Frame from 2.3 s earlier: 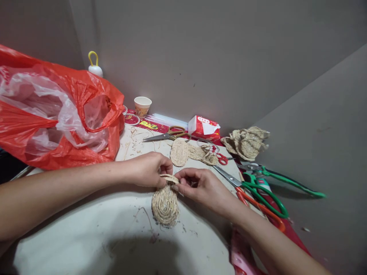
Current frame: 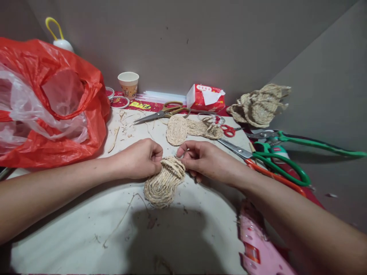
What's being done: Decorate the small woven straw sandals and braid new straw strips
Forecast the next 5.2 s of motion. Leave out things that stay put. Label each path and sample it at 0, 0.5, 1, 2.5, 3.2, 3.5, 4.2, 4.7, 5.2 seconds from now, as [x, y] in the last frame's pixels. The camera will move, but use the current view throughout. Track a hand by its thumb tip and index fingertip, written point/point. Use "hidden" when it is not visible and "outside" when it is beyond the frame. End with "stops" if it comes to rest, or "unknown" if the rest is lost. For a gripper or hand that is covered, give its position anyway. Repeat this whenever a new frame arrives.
small woven straw sandal with plain straps: [164, 182] [158, 181] [153, 180] [174, 162] [178, 165] [177, 165] [176, 164] [169, 150] [172, 109]
left hand: [157, 169]/[156, 169] [149, 170]/[147, 170] [144, 167]/[141, 169] [178, 167]/[170, 171] [180, 168]/[174, 166] [180, 169]/[177, 169] [182, 168]/[174, 166] [186, 164]/[172, 167] [171, 114]/[158, 120]
right hand: [180, 165]/[179, 159] [185, 158]/[186, 159] [163, 173]/[162, 162] [171, 171]/[181, 176] [177, 170]/[177, 176] [178, 170]/[176, 178] [177, 167]/[179, 182] [176, 167]/[166, 174] [227, 127]/[215, 154]

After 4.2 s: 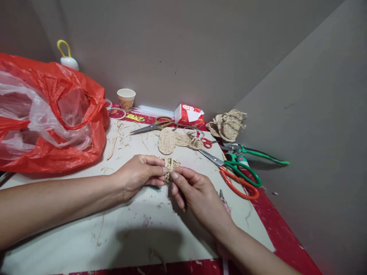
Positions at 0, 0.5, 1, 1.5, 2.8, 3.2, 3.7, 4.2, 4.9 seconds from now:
small woven straw sandal with plain straps: [169, 169] [164, 158] [170, 134] hidden hidden hidden hidden hidden [223, 33]
small woven straw sandal with red beads: [188, 141] [188, 141] [188, 141] [188, 141] [188, 141] [188, 141] [184, 139] [196, 151] [187, 157]
left hand: [174, 172]/[168, 171] [177, 168]/[167, 171] [170, 136]/[162, 139] unknown
right hand: [170, 171]/[171, 184] [170, 171]/[161, 177] [200, 146]/[195, 161] [280, 136]/[231, 162] unknown

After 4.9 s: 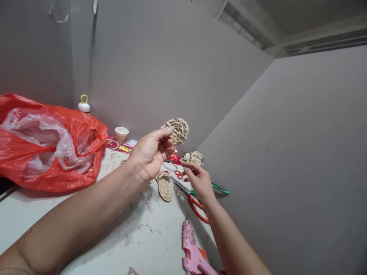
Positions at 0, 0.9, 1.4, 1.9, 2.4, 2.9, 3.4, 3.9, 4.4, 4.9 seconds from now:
small woven straw sandal with plain straps: [174, 132] [144, 194] [132, 196] [132, 196] [129, 195] [137, 218] [140, 224] stops
pink hot glue gun: [194, 253] [194, 253] [197, 237] [199, 224] stops
left hand: [170, 132]/[168, 133] [144, 187]/[146, 188] [128, 182]/[124, 186] [130, 174]/[132, 168] [136, 185]/[137, 182] [144, 208]/[144, 201] [146, 208]/[144, 201] [144, 212]/[144, 203] [144, 211]/[143, 202] [144, 208]/[143, 202]
right hand: [183, 168]/[181, 165] [210, 250]/[205, 232] unknown

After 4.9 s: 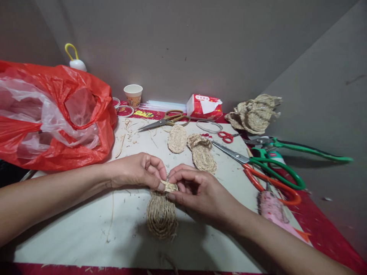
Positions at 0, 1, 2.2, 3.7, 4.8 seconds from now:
left hand: [167, 190]/[165, 181] [163, 201]/[159, 196] [171, 195]/[161, 190] outside/[124, 25] unknown

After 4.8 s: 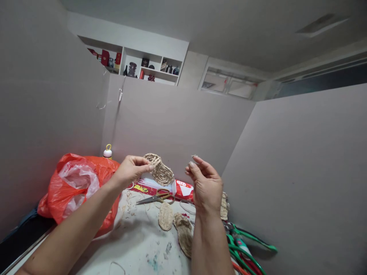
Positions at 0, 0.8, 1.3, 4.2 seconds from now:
small woven straw sandal with plain straps: [159, 170] [161, 183] [160, 182] [164, 189]
left hand: [155, 167]/[151, 171] [160, 187]/[158, 191] [159, 184]/[158, 188] [160, 188]/[158, 188]
right hand: [191, 163]/[194, 157] [275, 184]/[295, 176] [240, 175]/[253, 168] [282, 176]/[256, 193]

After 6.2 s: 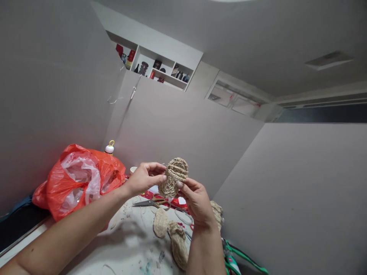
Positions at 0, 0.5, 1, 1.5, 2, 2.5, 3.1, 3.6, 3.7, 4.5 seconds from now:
small woven straw sandal with plain straps: [174, 177] [172, 177] [170, 177] [167, 177] [167, 176] [166, 179] [162, 185] [160, 185] stops
left hand: [169, 179]/[169, 173] [170, 176]/[170, 175] [162, 174]/[160, 170] [159, 172]/[162, 171] [159, 172]/[162, 172] [163, 170]/[162, 165] [165, 176]/[161, 181] [166, 180]/[159, 186] stops
right hand: [177, 184]/[175, 181] [176, 184]/[174, 180] [175, 183]/[174, 180] [171, 183]/[170, 180] [171, 182]/[170, 180] [171, 184]/[169, 183] [167, 188]/[163, 185] [165, 189]/[162, 185] [165, 189]/[162, 185] [174, 184]/[175, 175]

